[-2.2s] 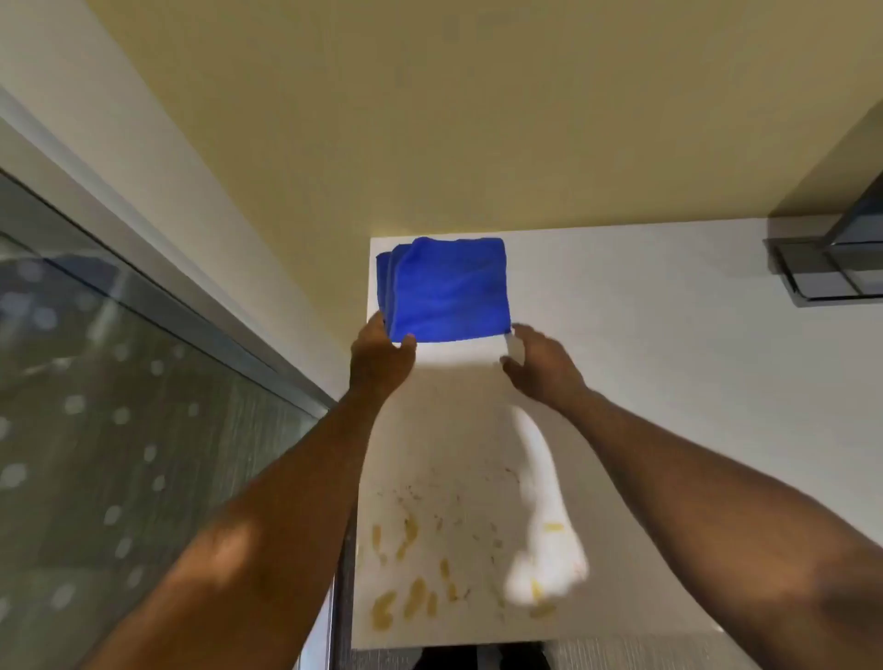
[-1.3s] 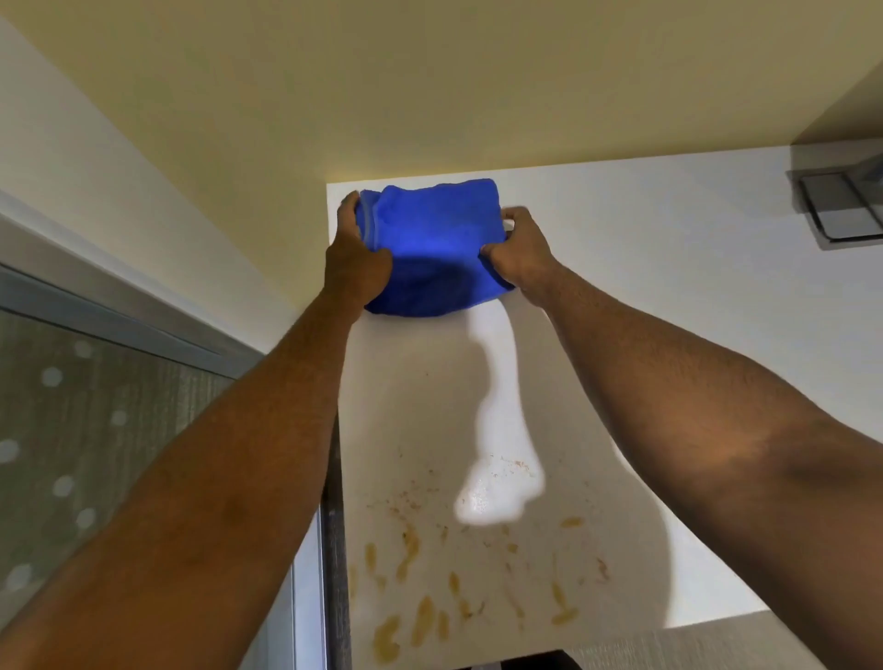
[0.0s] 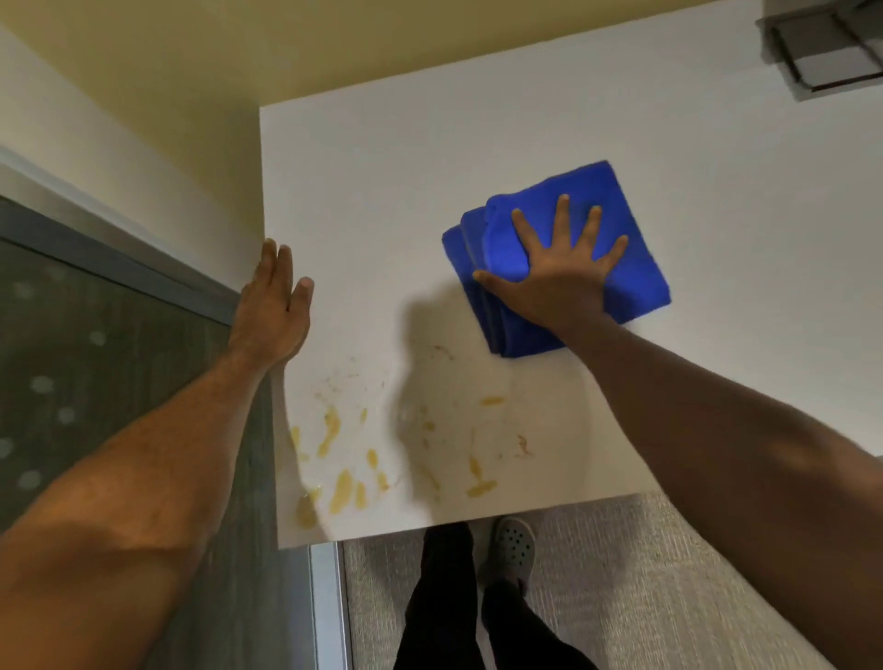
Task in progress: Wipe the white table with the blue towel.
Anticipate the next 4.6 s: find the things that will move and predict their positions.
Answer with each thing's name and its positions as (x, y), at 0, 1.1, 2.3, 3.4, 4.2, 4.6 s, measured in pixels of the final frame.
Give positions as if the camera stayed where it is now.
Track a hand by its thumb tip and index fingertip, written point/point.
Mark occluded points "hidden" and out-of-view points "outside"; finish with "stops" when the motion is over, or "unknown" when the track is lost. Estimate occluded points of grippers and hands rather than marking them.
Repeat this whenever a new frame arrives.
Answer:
blue towel: (556, 260) (608, 329) (483, 275) (499, 353) (459, 412) (606, 407)
left hand: (308, 281)/(283, 250) (314, 278)/(287, 241) (293, 258)/(290, 225) (297, 258)/(295, 222) (311, 314)/(308, 271) (310, 312)/(302, 271)
right hand: (480, 275)/(519, 225) (561, 317)/(583, 273) (443, 264)/(456, 221) (480, 338)/(493, 296) (433, 405)/(451, 357) (573, 380)/(606, 338)

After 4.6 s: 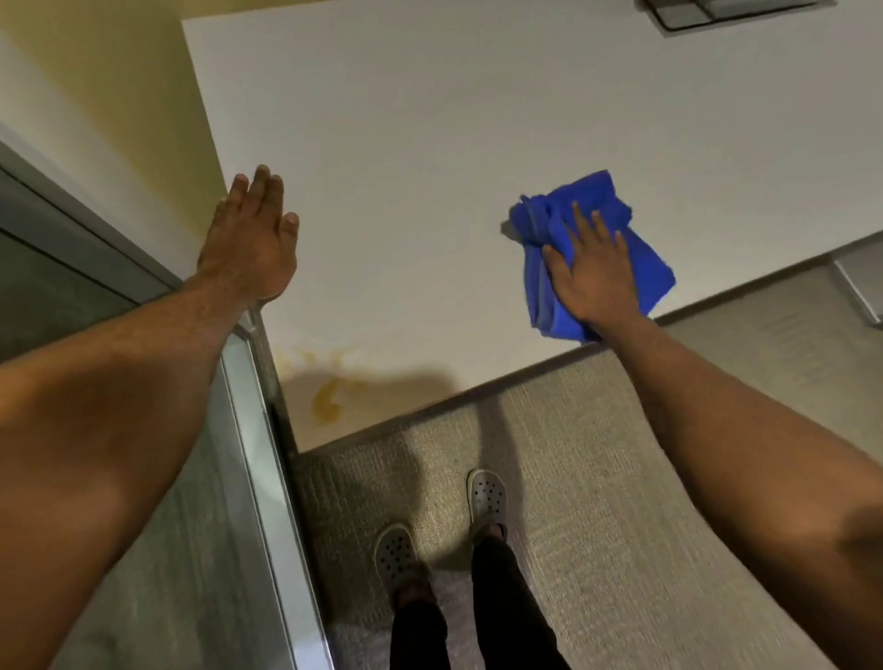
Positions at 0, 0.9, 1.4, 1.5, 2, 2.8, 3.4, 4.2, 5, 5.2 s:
blue towel: (589, 257) (380, 299) (333, 376) (328, 314) (310, 348) (356, 387) (644, 274) (453, 365) (342, 403) (476, 353)
left hand: (285, 217)/(267, 180) (286, 215)/(270, 179) (288, 219)/(288, 181) (276, 224)/(285, 175) (280, 208)/(287, 176) (284, 218)/(276, 180) (311, 261)/(283, 220) (315, 265)/(282, 219) (315, 261)/(289, 217) (320, 265)/(293, 218)
right hand: (556, 243)/(574, 206) (339, 323)/(335, 277) (306, 412)/(274, 380) (287, 336)/(269, 301) (260, 378)/(268, 354) (348, 419)/(308, 397) (629, 259)/(661, 243) (424, 364)/(464, 347) (320, 392)/(375, 375) (462, 347)/(505, 334)

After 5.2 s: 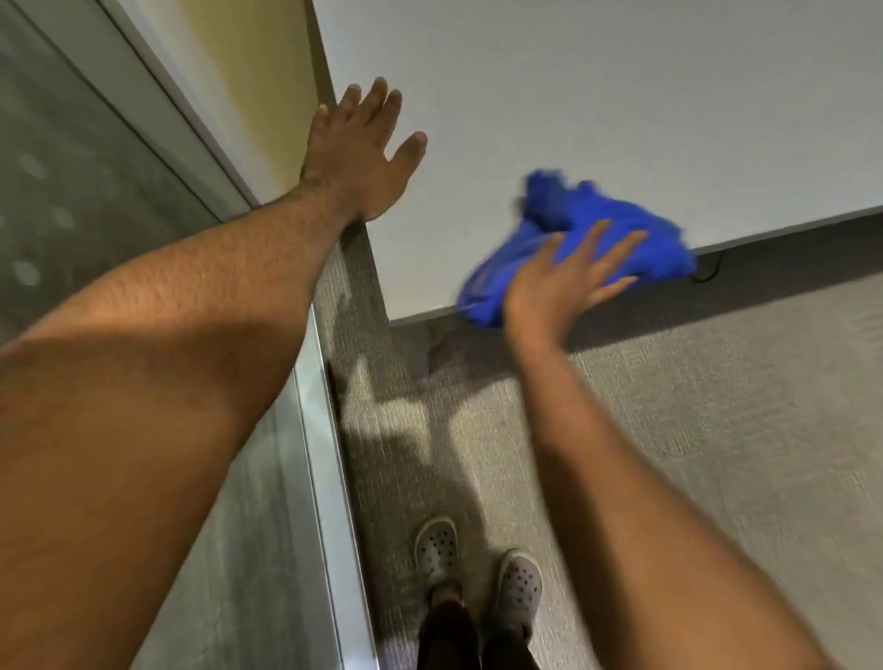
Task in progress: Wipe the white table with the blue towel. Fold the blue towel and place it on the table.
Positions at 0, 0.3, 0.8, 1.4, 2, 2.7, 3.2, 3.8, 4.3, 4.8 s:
blue towel: (577, 249) (455, 277) (481, 274) (606, 144) (617, 124) (523, 92) (522, 106) (539, 69) outside outside
left hand: (419, 141)/(392, 98) (420, 139)/(391, 95) (417, 144)/(392, 98) (410, 138)/(393, 92) (408, 131)/(383, 86) (469, 57)/(427, 118) (474, 96)/(428, 109) (478, 68)/(435, 24) outside outside
right hand: (564, 237)/(612, 231) (455, 262)/(504, 240) (445, 270)/(488, 242) (548, 116)/(579, 80) (552, 107)/(578, 70) (571, 58)/(605, 34) (574, 58)/(585, 57) (591, 43)/(593, 20) outside outside

